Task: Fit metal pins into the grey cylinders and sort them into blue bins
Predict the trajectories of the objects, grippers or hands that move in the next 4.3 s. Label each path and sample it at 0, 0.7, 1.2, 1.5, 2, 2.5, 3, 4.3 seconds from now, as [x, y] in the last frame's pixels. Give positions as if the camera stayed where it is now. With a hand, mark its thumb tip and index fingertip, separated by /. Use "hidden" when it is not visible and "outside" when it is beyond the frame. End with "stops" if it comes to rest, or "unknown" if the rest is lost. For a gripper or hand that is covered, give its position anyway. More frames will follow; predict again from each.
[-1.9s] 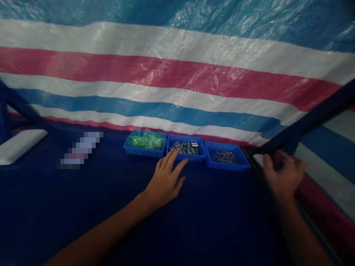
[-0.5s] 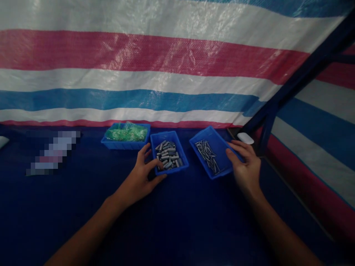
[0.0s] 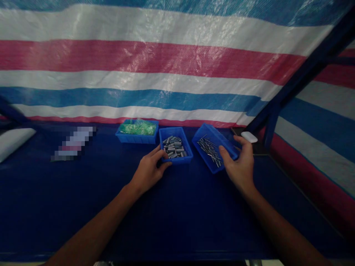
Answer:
blue plastic bin: [175, 146] [175, 146] [171, 146] [173, 147] [172, 144] [175, 147] [178, 149] [174, 153]
bunch of grey cylinders: [174, 147] [173, 146] [169, 146] [171, 146] [171, 144] [176, 147] [180, 152] [190, 169]
left hand: [169, 162]/[168, 161] [166, 159]/[168, 154] [160, 157]/[163, 151] [165, 159]/[165, 152] [165, 155]/[170, 152] [169, 160]/[176, 157] [175, 168]/[181, 152] [176, 176]/[168, 148]
right hand: [221, 148]/[233, 137] [217, 150]/[231, 139] [219, 150]/[228, 140] [220, 149]/[228, 138] [222, 148]/[228, 138] [221, 148]/[226, 138] [220, 148]/[228, 137] [221, 151]/[224, 140]

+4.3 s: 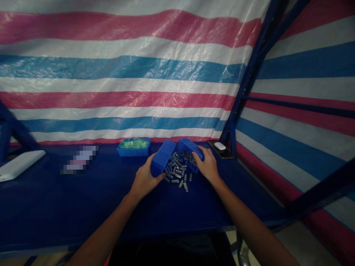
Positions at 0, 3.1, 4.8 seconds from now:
blue plastic bin: [163, 157] [171, 143] [172, 143]
blue plastic bin: [190, 154] [199, 143] [198, 144]
bunch of grey cylinders: [176, 172] [174, 166] [174, 166]
bunch of thin metal pins: [187, 158] [191, 166] [191, 166]
left hand: [164, 173]/[158, 153] [162, 140]/[160, 139] [123, 145]/[121, 144]
right hand: [195, 153]/[198, 147] [210, 139]/[211, 137] unknown

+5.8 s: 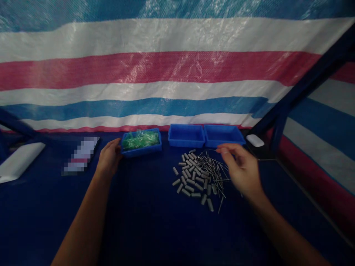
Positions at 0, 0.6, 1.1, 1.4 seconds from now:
blue plastic bin: [141, 143] [142, 146] [156, 174] [178, 182]
bunch of small green plastic bags: [141, 140] [141, 143] [169, 174] [192, 179]
left hand: [122, 141]/[123, 140] [133, 157]/[124, 131] [158, 184]/[168, 146] [182, 185]/[200, 155]
right hand: [225, 147]/[221, 148] [207, 158]/[205, 157] [177, 202]/[180, 168] [181, 191]/[190, 159]

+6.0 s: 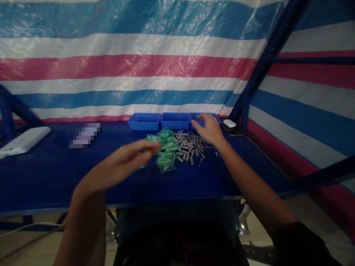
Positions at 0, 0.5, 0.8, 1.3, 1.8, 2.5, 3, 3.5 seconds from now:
small green plastic bag: hidden hidden hidden hidden hidden [153, 126] [156, 120] [161, 122]
left hand: [147, 143]/[150, 139] [159, 126]/[159, 116] [160, 126]/[160, 118] [166, 136]/[163, 133] [164, 130]/[161, 130] [150, 120]/[149, 122] [156, 111]/[154, 115] [161, 112]/[160, 116]
right hand: [195, 120]/[197, 117] [185, 124]/[186, 116] [185, 125]/[186, 118] [185, 131]/[184, 127] [170, 134]/[169, 130] [187, 124]/[191, 124] [182, 116]/[190, 115] [186, 119]/[190, 118]

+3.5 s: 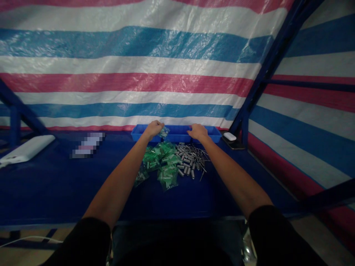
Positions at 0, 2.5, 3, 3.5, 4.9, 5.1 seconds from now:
small green plastic bag: [164, 133] hidden hidden [160, 145] [184, 137] [175, 141]
left hand: [164, 124]/[163, 127] [154, 137]/[154, 141] [157, 141]/[157, 142] [160, 141]/[159, 141] [177, 145]/[181, 139] [172, 135]/[174, 140]

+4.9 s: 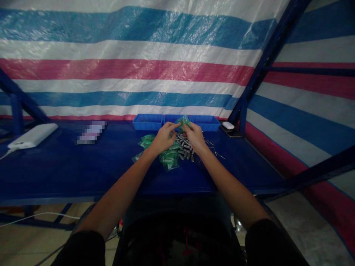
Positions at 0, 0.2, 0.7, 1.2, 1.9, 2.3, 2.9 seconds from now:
small green plastic bag: [184, 123] [175, 127] [177, 128] [173, 128] [156, 119] stops
small green plastic bag: hidden hidden hidden hidden [148, 141] [156, 139] [172, 135]
left hand: [177, 131]/[181, 126] [172, 122]/[174, 128] [172, 133]/[176, 131] [169, 122]/[172, 130] [147, 126]/[143, 128] unknown
right hand: [183, 124]/[178, 124] [181, 132]/[172, 125] [184, 119]/[178, 128] [183, 130]/[175, 127] [183, 130]/[176, 129] [180, 130]/[175, 130] [175, 127]/[179, 125]

